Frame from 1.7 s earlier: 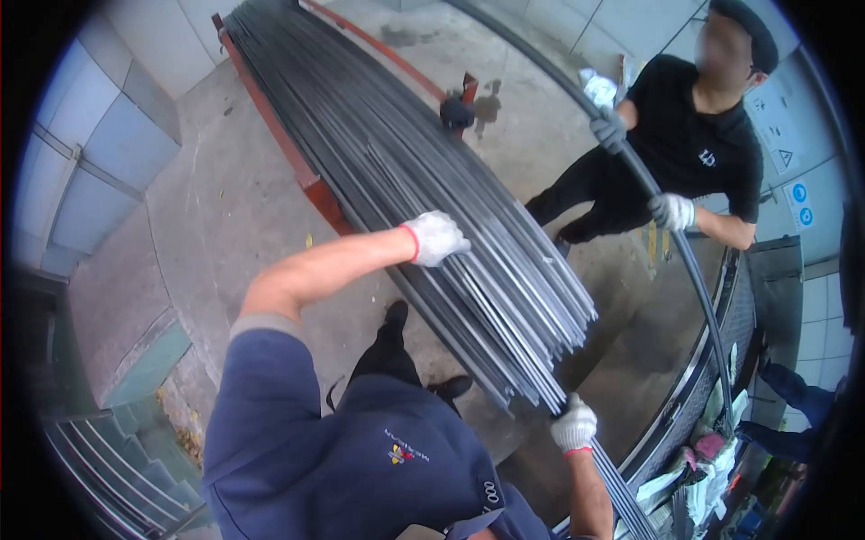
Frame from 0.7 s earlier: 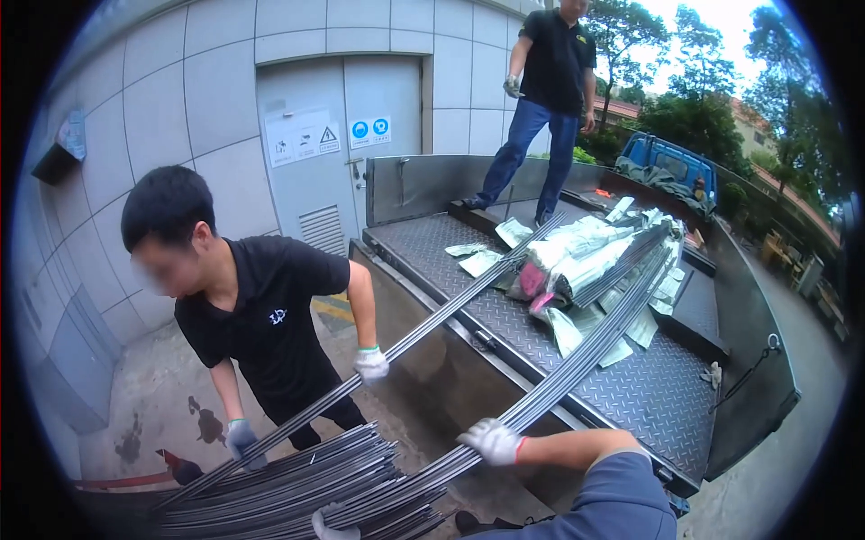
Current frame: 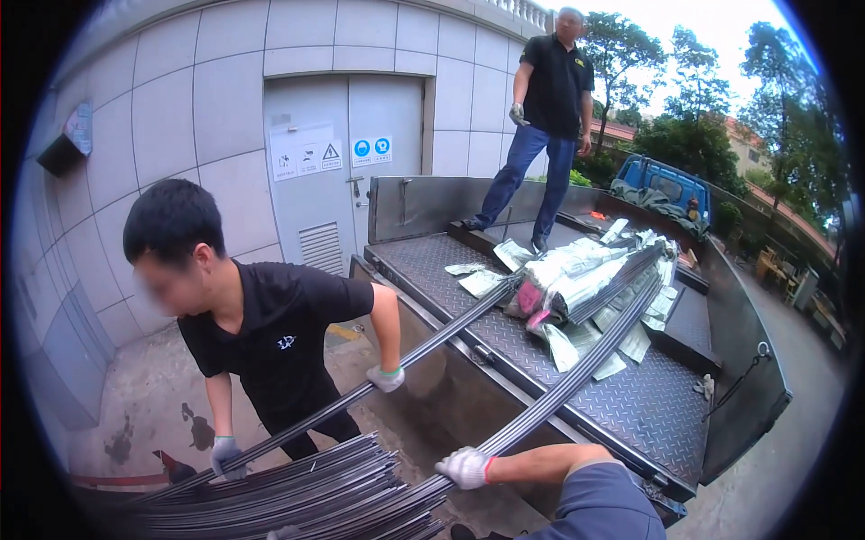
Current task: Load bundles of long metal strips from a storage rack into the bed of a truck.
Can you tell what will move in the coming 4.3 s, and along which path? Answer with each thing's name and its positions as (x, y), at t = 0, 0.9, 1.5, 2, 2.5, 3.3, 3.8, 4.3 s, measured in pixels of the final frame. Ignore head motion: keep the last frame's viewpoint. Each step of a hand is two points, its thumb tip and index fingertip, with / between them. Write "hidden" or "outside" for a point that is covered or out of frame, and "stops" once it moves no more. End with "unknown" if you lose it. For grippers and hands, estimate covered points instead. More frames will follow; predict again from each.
bundle of long dark metal rods: (430, 487) (420, 486) (401, 496) (351, 525) (307, 537) outside outside hidden
left hand: (272, 529)/(285, 523) (304, 516)/(318, 509) (285, 520)/(293, 516) (323, 506)/(332, 504) (318, 517)/(324, 515) outside/(242, 539) outside outside
right hand: (452, 478)/(445, 471) (492, 442)/(484, 435) (481, 459)/(473, 454) (474, 459)/(458, 450) (499, 453)/(486, 441) (428, 516)/(426, 512) outside/(322, 523) (212, 498)/(216, 487)

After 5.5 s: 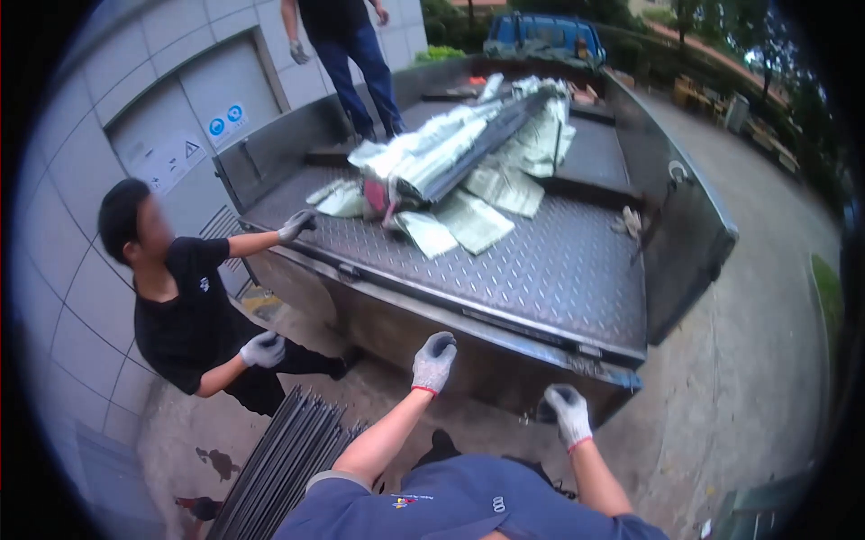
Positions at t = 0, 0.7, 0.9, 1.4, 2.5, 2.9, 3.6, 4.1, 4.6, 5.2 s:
bundle of long dark metal rods: hidden hidden hidden (472, 157) (484, 158) (507, 154) (517, 155) (513, 156) (492, 193) (480, 247)
left hand: (451, 346)/(449, 335) (430, 270)/(425, 266) (427, 272)/(423, 267) (421, 276)/(419, 270) (419, 276)/(418, 271) (418, 278)/(417, 273) (424, 280)/(421, 274) (424, 275)/(423, 271) (479, 273)/(464, 270) (455, 321)/(444, 317)
right hand: (549, 392)/(548, 390) (488, 262)/(482, 266) (464, 222)/(459, 227) (431, 192)/(427, 197) (463, 189)/(451, 190) (474, 196)/(478, 203) (494, 197)/(495, 203) (481, 219)/(488, 225) (424, 319)/(419, 325) (387, 398)/(383, 405)

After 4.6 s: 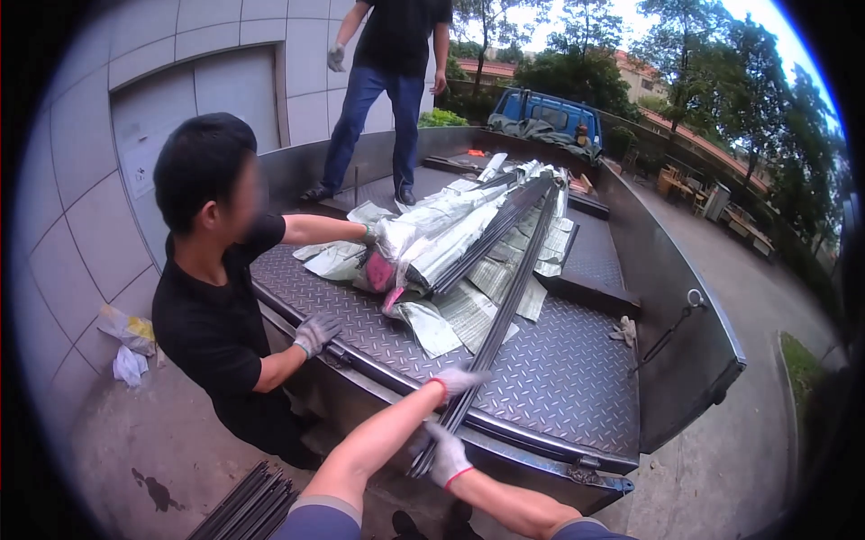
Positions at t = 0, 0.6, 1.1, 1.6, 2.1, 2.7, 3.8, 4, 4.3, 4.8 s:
bundle of long dark metal rods: (514, 297) (495, 354) (451, 425) (381, 489) (366, 510) outside outside outside outside outside
left hand: (485, 376)/(464, 367) (459, 427)/(444, 419) (411, 508)/(389, 490) outside outside outside outside outside outside outside
right hand: (427, 423)/(421, 429) (379, 497)/(371, 501) outside (408, 469)/(382, 454) (438, 427)/(424, 421) (377, 495)/(364, 486) (336, 527)/(314, 513) (378, 475)/(354, 465) (375, 483)/(358, 471) outside/(302, 522)

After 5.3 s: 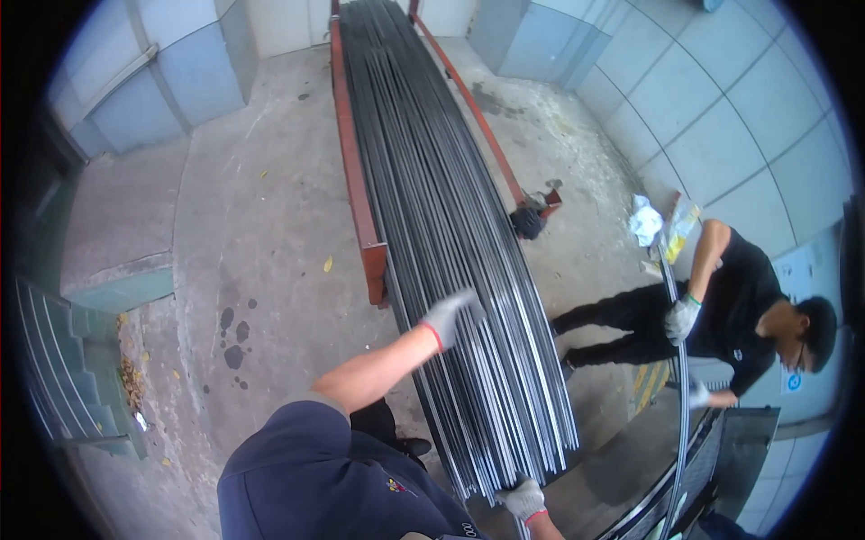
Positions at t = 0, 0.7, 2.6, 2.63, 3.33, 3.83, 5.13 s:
bundle of long dark metal rods: (456, 304) (434, 245) hidden hidden hidden hidden hidden
left hand: (474, 302)/(481, 314) (439, 223)/(439, 231) (377, 354)/(388, 332) (374, 349)/(385, 327) (310, 287)/(317, 276) (384, 404)/(394, 395) outside
right hand: (494, 490)/(513, 476) (475, 451)/(489, 440) (390, 475)/(406, 479) (389, 471)/(406, 475) (433, 414)/(422, 411) (325, 494)/(318, 489) outside

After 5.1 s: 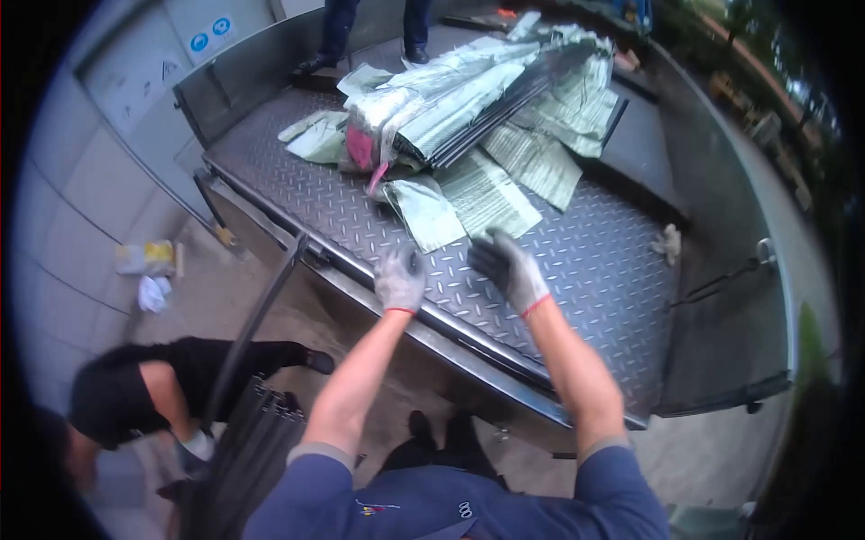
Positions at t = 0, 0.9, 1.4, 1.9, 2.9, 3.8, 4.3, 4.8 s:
bundle of long dark metal rods: hidden (504, 114) (511, 115) (512, 114) (551, 196) (487, 322) (371, 429) (356, 446)
left hand: (419, 258)/(413, 249) (415, 267)/(415, 257) (413, 269)/(413, 258) (413, 267)/(413, 257) (443, 265)/(431, 249) (456, 381)/(439, 357) (355, 476)/(345, 448) (323, 517)/(312, 490)
right hand: (499, 234)/(487, 230) (446, 143)/(446, 146) (466, 145)/(456, 144) (473, 137)/(467, 142) (461, 311)/(454, 325) (362, 458)/(358, 454) (410, 497)/(404, 473) (416, 379)/(386, 374)

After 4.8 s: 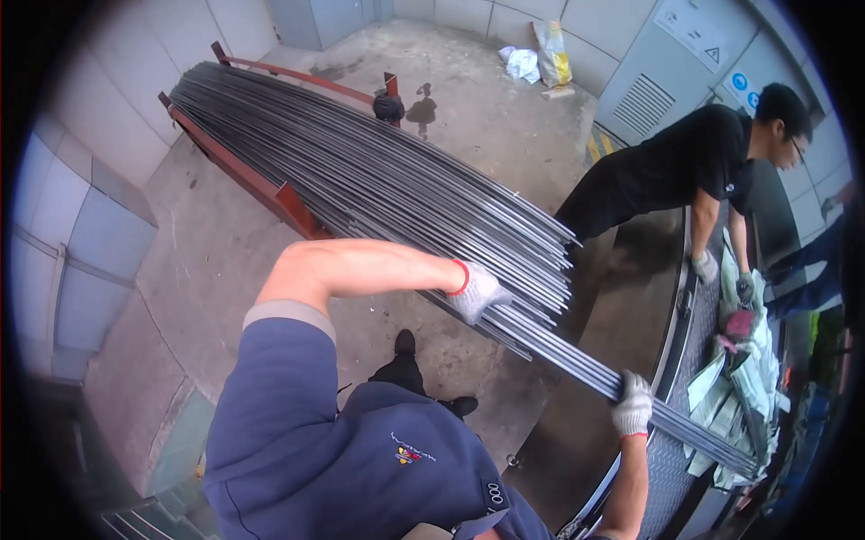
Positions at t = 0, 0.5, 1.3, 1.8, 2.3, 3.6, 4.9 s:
bundle of long dark metal rods: (568, 356) (565, 347) (528, 276) (513, 267) (496, 262) (438, 234) (326, 157)
left hand: (472, 320)/(500, 305) (468, 302)/(492, 291) (411, 197)/(427, 194) (477, 236)/(481, 240) (460, 217)/(468, 220) (455, 221)/(469, 225) (361, 220)/(344, 210)
right hand: (616, 397)/(623, 373) (637, 402)/(644, 384) (585, 330)/(592, 316) (538, 305)/(548, 286) (610, 355)/(619, 327) (574, 342)/(581, 322) (409, 228)/(426, 207)

